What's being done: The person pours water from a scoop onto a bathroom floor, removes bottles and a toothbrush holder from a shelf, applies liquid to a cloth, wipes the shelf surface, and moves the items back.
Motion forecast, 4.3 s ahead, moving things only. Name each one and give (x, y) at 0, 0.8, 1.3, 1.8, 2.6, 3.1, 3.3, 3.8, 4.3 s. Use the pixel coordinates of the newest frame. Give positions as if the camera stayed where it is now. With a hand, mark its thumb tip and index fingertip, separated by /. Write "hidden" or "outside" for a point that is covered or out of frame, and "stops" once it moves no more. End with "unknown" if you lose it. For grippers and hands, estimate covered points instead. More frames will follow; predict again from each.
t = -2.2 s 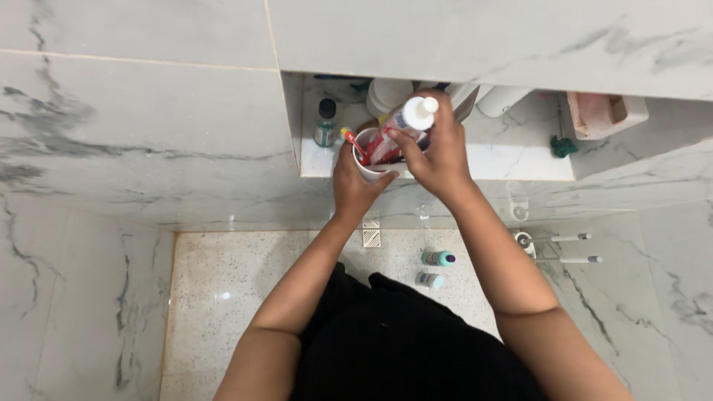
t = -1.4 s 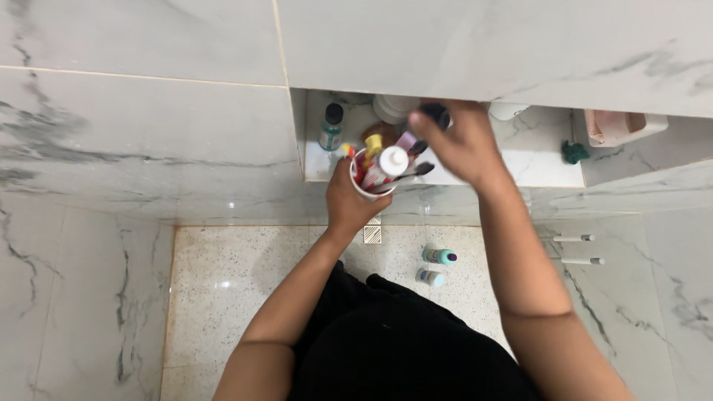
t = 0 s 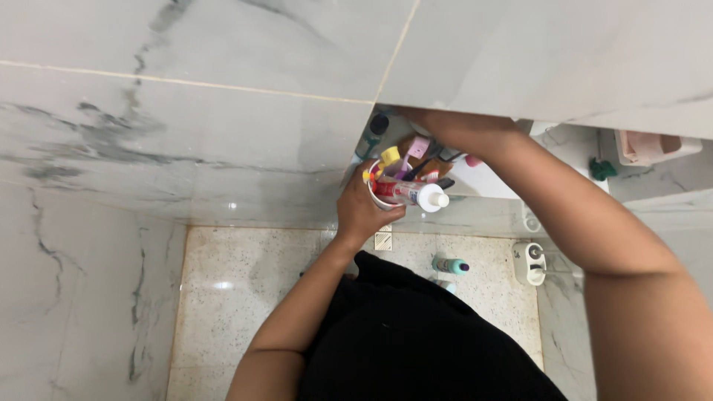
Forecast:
white cup of toothbrushes: (389, 186) (388, 188) (393, 190) (394, 191) (460, 226) (531, 308) (510, 330) (467, 315) (451, 301)
red and white toothpaste tube: (410, 195) (389, 190) (414, 192) (412, 196) (465, 252) (519, 327) (497, 337) (462, 313) (448, 298)
dark toothbrush with blue and pink accents: hidden (395, 179) (417, 172) (417, 174) (470, 241) (522, 324) (500, 343) (461, 322) (446, 307)
left hand: (404, 206)/(376, 159) (408, 207)/(378, 160) (408, 204)/(377, 160) (408, 207)/(378, 162) (456, 236)/(449, 200) (494, 314)/(545, 282) (480, 326)/(521, 305) (434, 295)/(450, 282) (429, 281)/(443, 268)
right hand: (411, 100)/(400, 71) (416, 175)/(399, 146) (497, 145)/(497, 123) (456, 169)/(462, 151) (443, 273)/(466, 203) (498, 308)/(528, 297) (492, 323)/(513, 322) (456, 308)/(468, 317) (442, 297)/(453, 304)

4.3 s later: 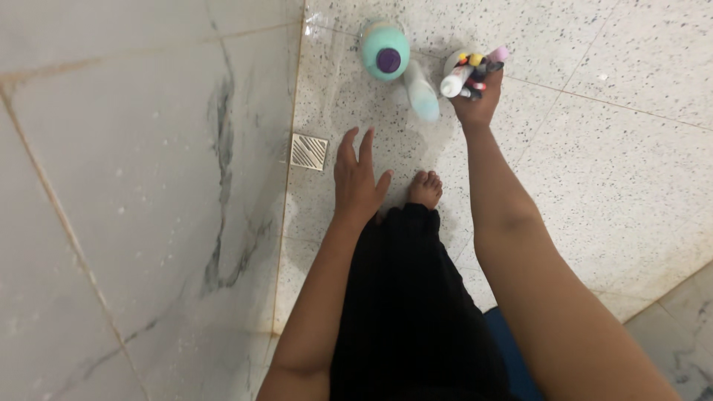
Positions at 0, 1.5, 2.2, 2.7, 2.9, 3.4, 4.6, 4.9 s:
white cup of toothbrushes: (466, 71) (474, 106) stops
left hand: (390, 174)/(370, 130) outside unknown
right hand: (447, 81)/(478, 60) (466, 240)/(523, 198) unknown

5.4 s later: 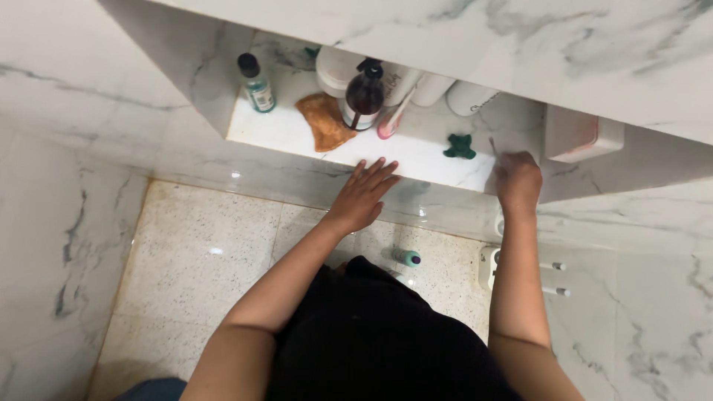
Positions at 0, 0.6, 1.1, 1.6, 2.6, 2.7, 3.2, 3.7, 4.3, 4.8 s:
green scouring pad scrap: (459, 146) (459, 146) (459, 146) (459, 146) (459, 146) (459, 146) (459, 146) (459, 146) (459, 146) (439, 138)
green scouring pad scrap: (312, 52) (312, 52) (312, 52) (360, 119) (448, 244) (455, 252) (469, 255) (458, 234) (461, 225) (460, 136)
cotton swab: (494, 148) (497, 156) (493, 180) (494, 162) (422, 257) (429, 265) hidden hidden hidden hidden
left hand: (379, 204)/(398, 176) (382, 202)/(399, 177) (350, 172)/(359, 158) (311, 66)/(314, 45) (430, 241)/(431, 237) (442, 254)/(441, 251) (457, 257)/(454, 255) (446, 241)/(444, 240) (454, 219)/(451, 218) (392, 192)/(394, 179)
right hand: (497, 168)/(501, 157) (492, 185)/(496, 173) (506, 204)/(496, 194) (493, 183)/(490, 172) (436, 257)/(431, 256) (438, 269)/(432, 263) (459, 303)/(454, 301) (453, 294)/(476, 297) (449, 224)/(456, 215) (438, 155)/(451, 135)

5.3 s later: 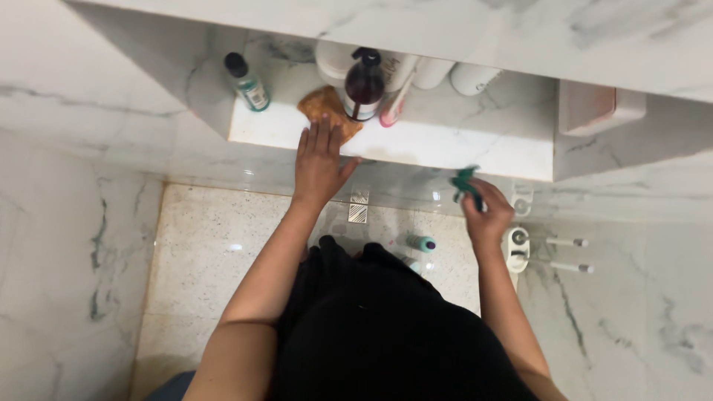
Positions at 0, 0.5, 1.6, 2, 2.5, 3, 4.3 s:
green scouring pad scrap: (465, 185) (465, 299) hidden hidden (435, 284) stops
green scouring pad scrap: (472, 194) (458, 308) hidden hidden (436, 286) stops
orange-brown cloth: (329, 114) (406, 171) (506, 117) (453, 126) (485, 128) (415, 139) (497, 147)
white Shampoo bottle with gold pump: (474, 78) (474, 78) (474, 78) (474, 78) (474, 78) hidden (477, 139)
left hand: (356, 153)/(337, 119) (410, 186)/(415, 178) (343, 169)/(344, 155) (298, 155)/(298, 147) (312, 131)/(313, 124) (320, 139)/(322, 123) (424, 204)/(413, 162)
right hand: (470, 197)/(471, 186) (485, 298)/(478, 295) (508, 134)/(510, 118) (457, 143)/(452, 128) (499, 147)/(491, 132) (430, 157)/(419, 146) (482, 144)/(517, 97)

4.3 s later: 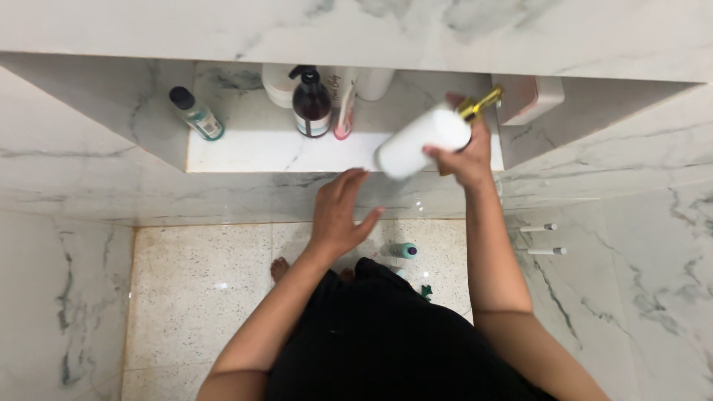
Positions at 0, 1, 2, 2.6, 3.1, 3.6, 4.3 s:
white Shampoo bottle with gold pump: (423, 143) (453, 255) (425, 254) (387, 195) (348, 150) (337, 162) (434, 327)
dark brown pump bottle: (311, 106) (311, 106) (311, 106) (311, 106) (311, 104) (317, 112) (385, 282)
tube with pink cap: (345, 107) (345, 107) (345, 107) (345, 107) (341, 107) (354, 118) (448, 320)
left hand: (381, 210)/(364, 172) (434, 267)/(472, 234) (396, 261)/(442, 254) (391, 226)/(375, 173) (315, 150)/(293, 112) (326, 122)/(303, 81) (389, 296)/(406, 271)
right hand: (424, 146)/(449, 100) (503, 224)/(489, 218) (472, 247)/(443, 233) (386, 232)/(392, 160) (330, 169)/(337, 120) (329, 152)/(351, 122) (424, 317)/(448, 320)

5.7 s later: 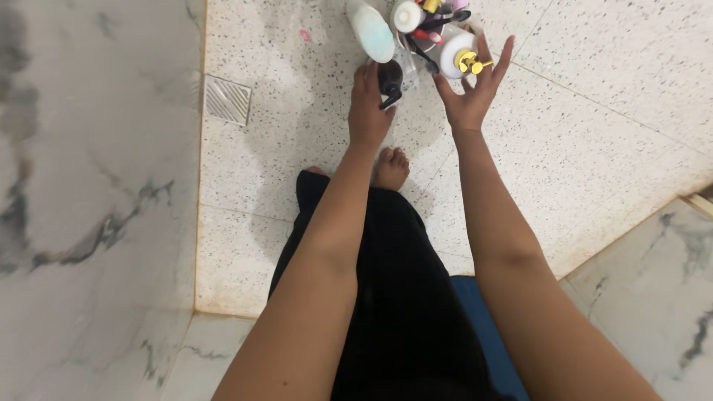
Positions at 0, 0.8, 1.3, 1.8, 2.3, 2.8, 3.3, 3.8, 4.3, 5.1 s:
white Shampoo bottle with gold pump: (459, 56) (457, 79) stops
dark brown pump bottle: (389, 79) (381, 91) stops
white Hand Body bottle with gold pump: hidden hidden hidden hidden hidden hidden hidden outside (479, 147) (468, 125)
white bottle with gold pump: hidden hidden hidden hidden hidden hidden hidden outside (543, 149) (503, 122)
round white jar: hidden hidden hidden hidden hidden hidden hidden outside (434, 155) (418, 122)

